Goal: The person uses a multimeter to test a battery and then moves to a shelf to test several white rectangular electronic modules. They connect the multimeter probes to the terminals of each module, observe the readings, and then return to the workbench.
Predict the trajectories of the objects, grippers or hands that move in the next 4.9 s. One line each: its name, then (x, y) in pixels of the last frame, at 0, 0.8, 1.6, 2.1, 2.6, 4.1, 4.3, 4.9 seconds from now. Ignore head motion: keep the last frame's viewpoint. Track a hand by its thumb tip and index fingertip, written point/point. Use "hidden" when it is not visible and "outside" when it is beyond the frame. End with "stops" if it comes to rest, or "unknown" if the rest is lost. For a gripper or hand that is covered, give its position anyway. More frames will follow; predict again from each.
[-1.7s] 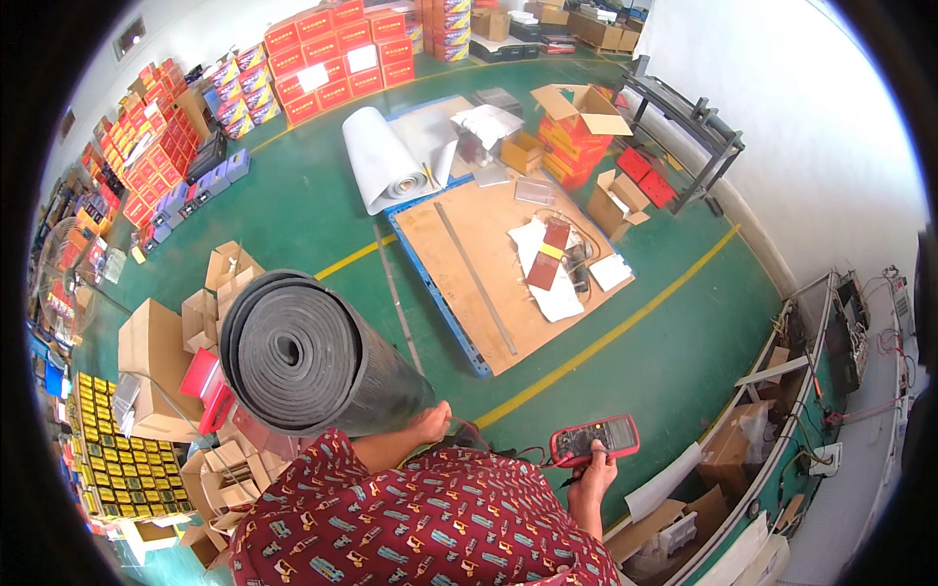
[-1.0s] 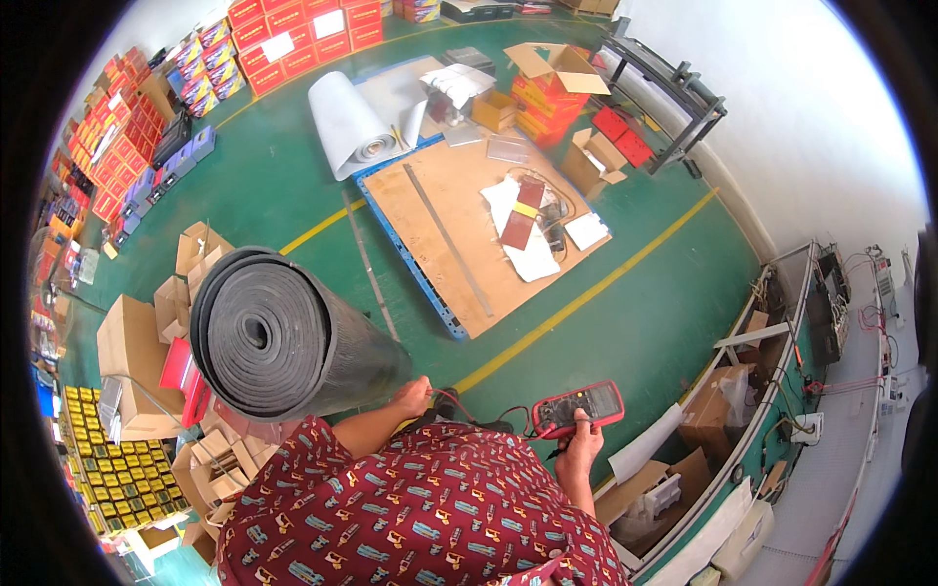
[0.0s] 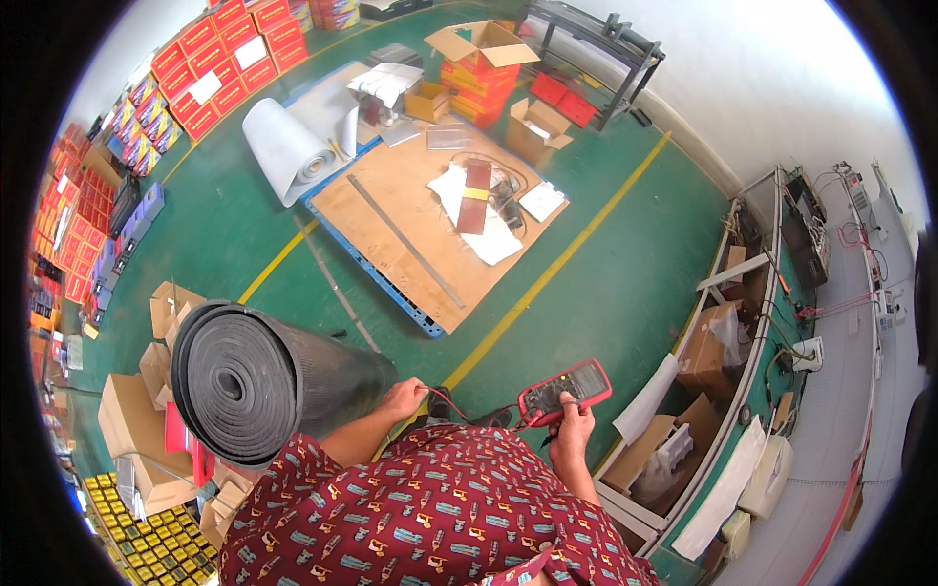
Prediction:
red digital multimeter: (564, 393) (586, 385) (641, 291) (620, 219) (570, 192) (565, 207) (554, 214) (528, 214)
red test probe with lead: (422, 387) (421, 368) (483, 304) (496, 252) (525, 197) hidden hidden hidden
left hand: (423, 390)/(420, 389) (422, 373)/(420, 369) (495, 309)/(486, 308) (502, 243)/(493, 253) (526, 201)/(524, 202) (493, 240)/(467, 230) (485, 231)/(459, 223) (472, 224)/(454, 217)
right hand: (566, 394)/(568, 397) (588, 384)/(589, 389) (646, 291)/(643, 295) (622, 219)/(620, 223) (574, 189)/(568, 195) (567, 204)/(565, 209) (558, 212)/(556, 216) (530, 213)/(527, 216)

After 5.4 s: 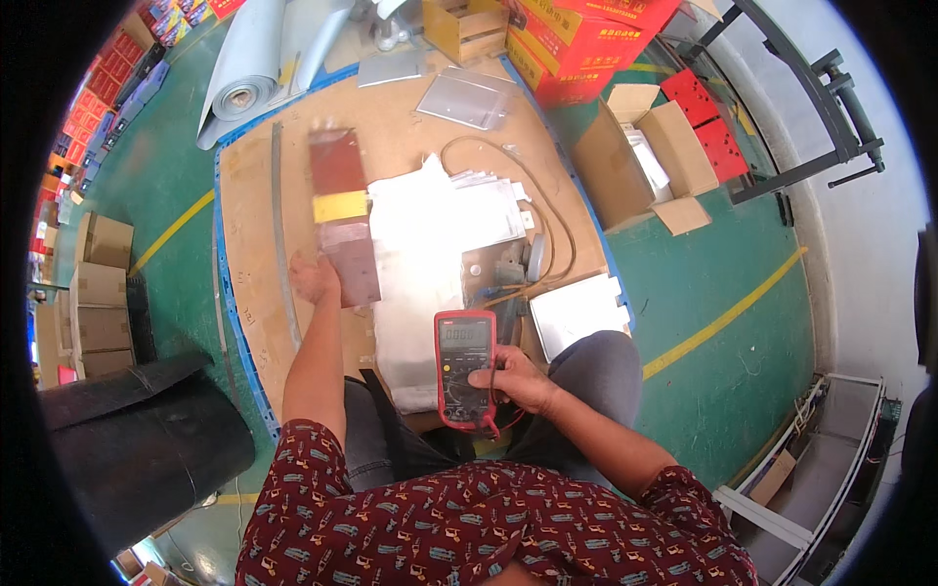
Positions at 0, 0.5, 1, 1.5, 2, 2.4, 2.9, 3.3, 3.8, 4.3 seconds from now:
red digital multimeter: (466, 369) (458, 365) (459, 368) (475, 374) (477, 376) (482, 365) (482, 361) (482, 354) (460, 348) (457, 334)
stack of silver-white battery pouch cells: hidden (466, 205) (466, 205) (455, 203) (464, 205) (460, 205) (449, 206) (400, 244) (384, 289) (381, 288)
brown board with yellow tape: (342, 212) (299, 142) stops
white cloth: (416, 283) (416, 271) (282, 258) stops
left hand: (324, 249)/(305, 255) (382, 270)/(368, 267) (364, 245)/(338, 210) (470, 251)/(462, 199) (445, 234)/(423, 186) (436, 232)/(411, 193) (433, 226)/(410, 191) (397, 271)/(364, 262) (393, 322)/(357, 321) (403, 294)/(375, 287)
right hand: (470, 377)/(466, 371) (464, 374)/(457, 363) (463, 380)/(455, 366) (477, 389)/(469, 373) (478, 391)/(470, 373) (483, 383)/(474, 366) (485, 377)/(477, 363) (486, 364)/(481, 357) (466, 350)/(464, 346) (463, 334)/(464, 333)

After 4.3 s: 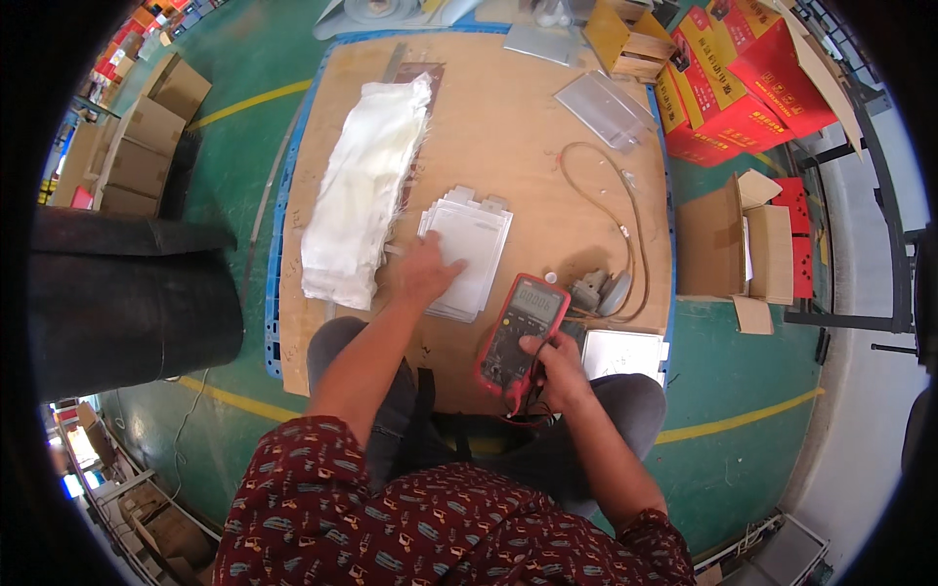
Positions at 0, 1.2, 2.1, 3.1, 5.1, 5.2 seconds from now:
red digital multimeter: (522, 335) (532, 219) (539, 215) stops
red test probe with lead: hidden (595, 276) (437, 169) (435, 208) (444, 199) (445, 199)
black test probe with lead: hidden (576, 287) (559, 218) (509, 222) (515, 214) (515, 214)
left hand: (469, 268)/(441, 248) (523, 214)/(518, 212) (442, 188)/(447, 174) (432, 213)/(437, 204) (440, 205)/(442, 194) (441, 204)/(443, 194)
right hand: (524, 337)/(522, 335) (586, 281)/(577, 278) (548, 207)/(542, 213) (508, 227)/(507, 215) (515, 221)/(517, 207) (516, 221)/(517, 207)

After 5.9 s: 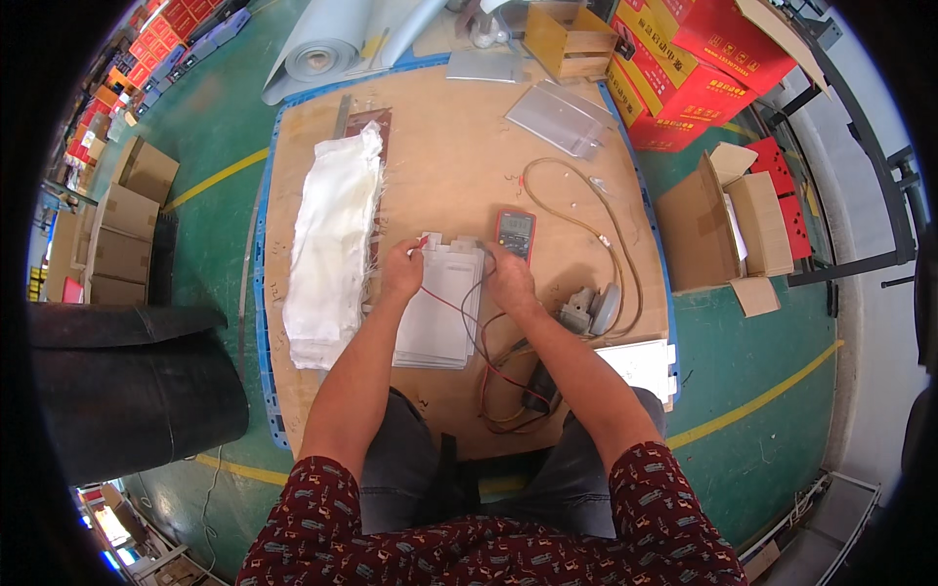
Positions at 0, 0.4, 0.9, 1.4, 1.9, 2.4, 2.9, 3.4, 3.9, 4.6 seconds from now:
red digital multimeter: (513, 242) (513, 242) (513, 242) (513, 242) (513, 242) (513, 242) (513, 242) (513, 245) (505, 263) outside
stack of silver-white battery pouch cells: (440, 305) (440, 305) (440, 305) (441, 302) (433, 306) (437, 301) (443, 292) (399, 283) (379, 330) (343, 581)
red test probe with lead: (418, 246) (417, 247) (427, 237) (487, 314) (471, 328) (476, 325) (488, 310) hidden hidden hidden
black test probe with lead: (487, 251) (485, 250) (494, 248) (496, 302) hidden hidden hidden hidden hidden hidden
left hand: (417, 250)/(419, 245) (415, 251)/(417, 246) (421, 246)/(424, 245) (443, 284)/(430, 271) (416, 298)/(395, 296) (435, 291)/(431, 285) (437, 293)/(429, 289) (397, 283)/(398, 272) (387, 332)/(388, 324) outside/(341, 559)
right hand: (492, 260)/(487, 245) (491, 259)/(487, 245) (490, 240)/(491, 245) (483, 282)/(479, 299) (455, 299)/(455, 311) (464, 291)/(461, 306) (479, 275)/(478, 287) (495, 256)/(519, 254) (524, 261)/(521, 276) (686, 543)/(674, 529)

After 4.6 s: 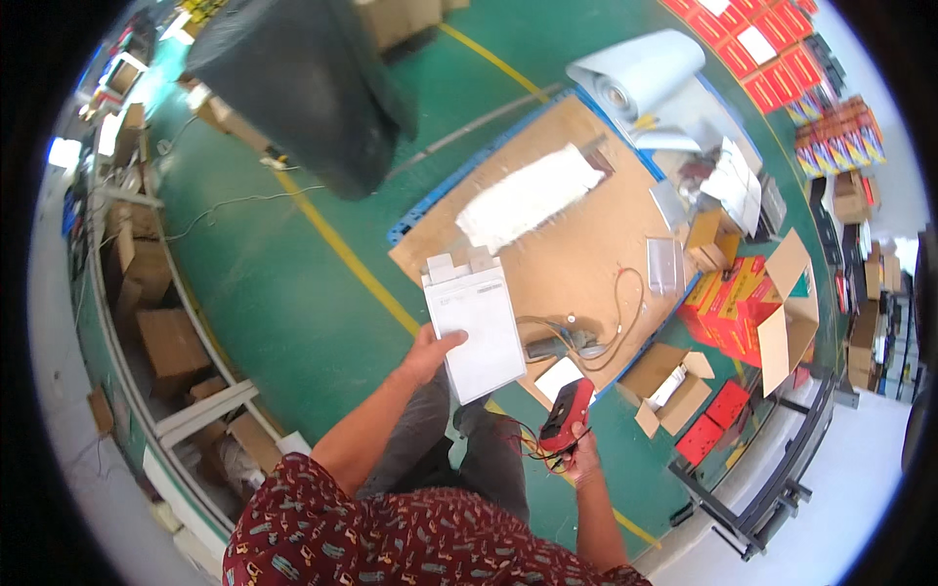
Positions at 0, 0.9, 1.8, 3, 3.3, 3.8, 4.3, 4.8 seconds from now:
red digital multimeter: (566, 416) (400, 319) (196, 134) (157, 68) (157, 66) (160, 40) (160, 29) (159, 22)
stack of silver-white battery pouch cells: (473, 330) (122, 309) (74, 234) (87, 125) (95, 101) (111, 69) hidden hidden
left hand: (463, 332)/(451, 322) (109, 319)/(114, 298) (66, 239)/(68, 227) (80, 132)/(85, 123) (89, 109)/(94, 100) (104, 77)/(110, 69) unknown
right hand: (575, 416)/(568, 418) (402, 316)/(417, 325) (197, 135)/(205, 132) (157, 68)/(161, 68) (157, 66)/(160, 65) (160, 40)/(162, 41) (159, 27)/(162, 28) (159, 20)/(161, 21)

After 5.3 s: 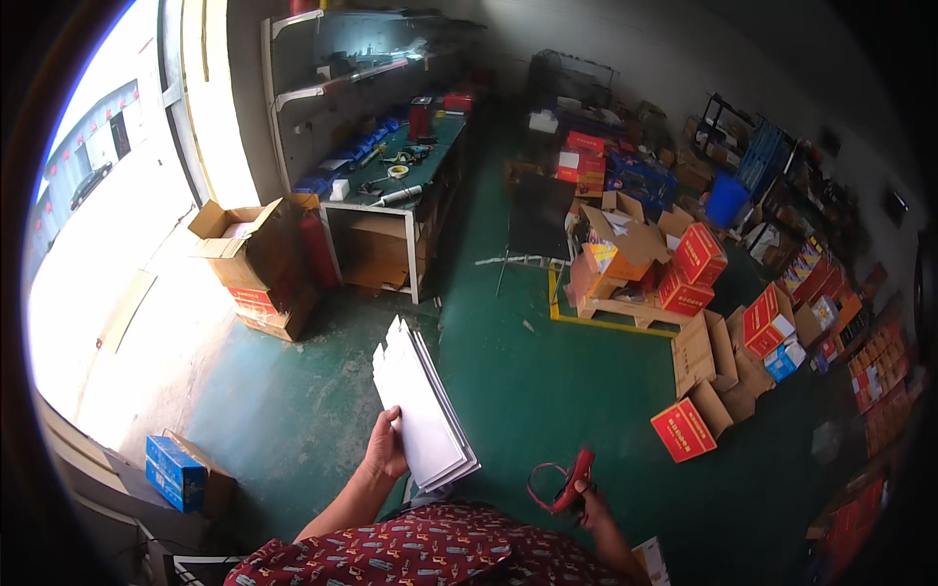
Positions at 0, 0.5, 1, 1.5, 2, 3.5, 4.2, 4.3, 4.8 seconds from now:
red digital multimeter: (573, 481) (582, 399) (558, 248) (532, 186) (524, 152) (476, 123) (452, 127) stops
stack of silver-white battery pouch cells: (424, 407) (477, 258) (480, 196) (469, 159) (476, 143) (444, 139) stops
left hand: (394, 407)/(421, 404) (459, 250)/(475, 263) (467, 192)/(477, 205) (458, 158)/(466, 167) (467, 141)/(470, 148) (442, 139)/(440, 145) (438, 143)/(434, 149) stops
right hand: (577, 484)/(572, 487) (586, 396)/(581, 409) (561, 247)/(560, 255) (537, 183)/(531, 193) (529, 148)/(523, 157) (479, 125)/(480, 126) (454, 130)/(454, 129) stops

